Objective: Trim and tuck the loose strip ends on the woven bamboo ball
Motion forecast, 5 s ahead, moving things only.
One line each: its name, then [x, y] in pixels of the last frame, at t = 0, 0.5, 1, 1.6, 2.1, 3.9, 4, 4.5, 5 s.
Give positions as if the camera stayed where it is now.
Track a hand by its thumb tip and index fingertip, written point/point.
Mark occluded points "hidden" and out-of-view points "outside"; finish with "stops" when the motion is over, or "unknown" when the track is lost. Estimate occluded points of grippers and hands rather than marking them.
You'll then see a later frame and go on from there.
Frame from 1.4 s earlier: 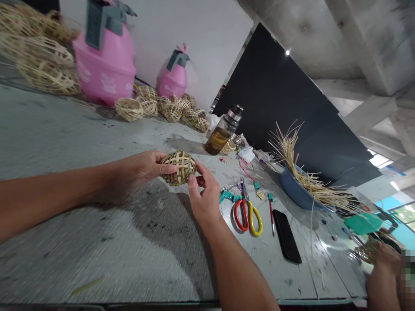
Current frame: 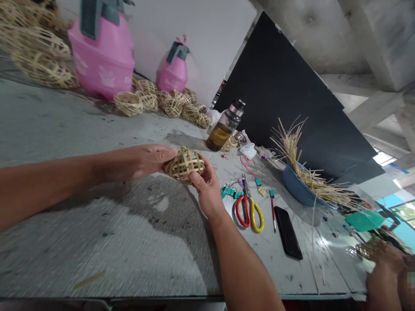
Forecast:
small woven bamboo ball: [185, 165] [185, 166] [187, 167] [187, 167] [185, 168] [186, 163] [186, 163] [191, 161] [194, 163]
left hand: [185, 161]/[188, 170] [184, 159]/[189, 170] [181, 180]/[182, 176] [187, 182]/[192, 176] [184, 181]/[189, 175] [188, 174]/[187, 177] [188, 173]/[187, 177] [187, 174]/[195, 167] [185, 154]/[197, 158]
right hand: [187, 170]/[191, 157] [193, 167]/[191, 160] [195, 166]/[193, 162] [196, 165]/[191, 166] [191, 167]/[190, 164] [200, 165]/[187, 167] [198, 164]/[185, 166] [205, 158]/[190, 165] [210, 165]/[190, 166]

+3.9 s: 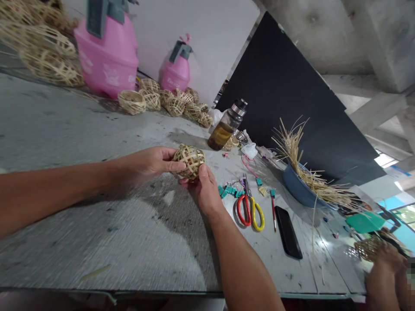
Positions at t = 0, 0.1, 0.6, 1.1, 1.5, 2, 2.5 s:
small woven bamboo ball: [189, 162] [188, 161] [193, 159] [197, 162] [195, 165] [182, 153] [183, 153]
left hand: [190, 172]/[189, 175] [191, 171]/[190, 175] [190, 171]/[198, 165] [189, 152]/[200, 157] [191, 170]/[198, 151] [189, 158]/[189, 142] [189, 164]/[189, 139]
right hand: [202, 164]/[189, 165] [201, 163]/[188, 165] [208, 157]/[192, 163] [212, 163]/[193, 164] [206, 160]/[190, 167] [203, 165]/[198, 169] [185, 175]/[177, 174]

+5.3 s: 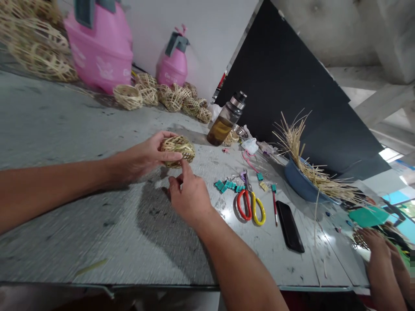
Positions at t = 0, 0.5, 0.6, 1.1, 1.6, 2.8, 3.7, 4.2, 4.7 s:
small woven bamboo ball: [177, 151] [180, 156] [180, 156] [178, 151] [176, 149] [172, 139] [173, 142] [176, 151] [175, 147]
red and yellow handled scissors: [250, 198] [250, 198] [250, 198] [250, 198] [250, 198] [264, 208] [204, 226] [198, 204] [192, 197]
left hand: [184, 156]/[180, 139] [184, 165]/[189, 145] [183, 166]/[189, 144] [186, 155]/[187, 146] [184, 152]/[185, 142] [177, 143]/[180, 128] [178, 143]/[182, 129] [180, 162]/[188, 137] [179, 158]/[187, 135]
right hand: [165, 182]/[177, 159] [170, 181]/[174, 168] [168, 183]/[172, 172] [167, 182]/[171, 160] [165, 179]/[170, 157] [257, 213]/[256, 202] [176, 234]/[194, 224] [171, 201]/[192, 215] [171, 187]/[187, 205]

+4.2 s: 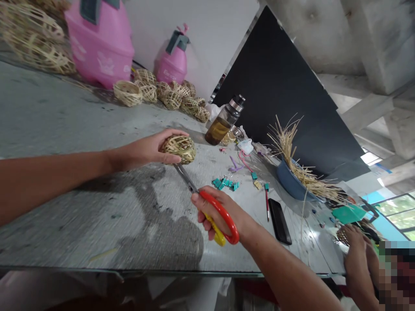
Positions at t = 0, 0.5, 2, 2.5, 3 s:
small woven bamboo ball: [178, 149] [177, 146] [174, 146] [174, 149] [172, 144]
red and yellow handled scissors: [203, 198] [198, 191] [193, 187] [192, 193] [195, 189]
left hand: [183, 160]/[189, 137] [182, 156]/[188, 135] [184, 149]/[185, 137] [182, 152]/[185, 138] [182, 148]/[179, 134]
right hand: [177, 195]/[194, 208] [176, 183]/[189, 200] [177, 190]/[183, 199] [187, 200]/[185, 201] [185, 194]/[192, 188]

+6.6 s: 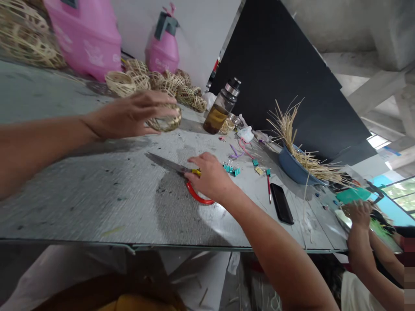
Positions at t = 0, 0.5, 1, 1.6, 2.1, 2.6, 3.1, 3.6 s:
small woven bamboo ball: [163, 115] [159, 112] [164, 121] [169, 128] [175, 134] [173, 130] [171, 127] hidden
left hand: [166, 135]/[173, 122] [165, 133]/[167, 104] [168, 116]/[172, 118] [172, 130]/[176, 120] [178, 141]/[181, 125] [177, 138]/[179, 121] [174, 127]/[179, 121] unknown
right hand: [186, 173]/[185, 163] [187, 131]/[187, 124] [170, 137]/[165, 134] [171, 146]/[169, 146] [164, 148]/[165, 153] [166, 146]/[171, 147] [165, 147]/[165, 138] [163, 147]/[161, 137]

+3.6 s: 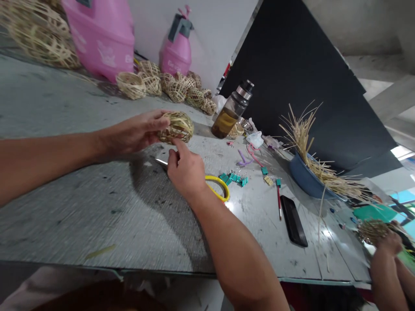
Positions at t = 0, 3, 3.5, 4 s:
small woven bamboo ball: hidden [152, 100] [157, 98] [164, 110]
right hand: [168, 153]/[168, 142] [156, 140]/[158, 140] [154, 118]/[152, 121] [162, 129]/[157, 128]

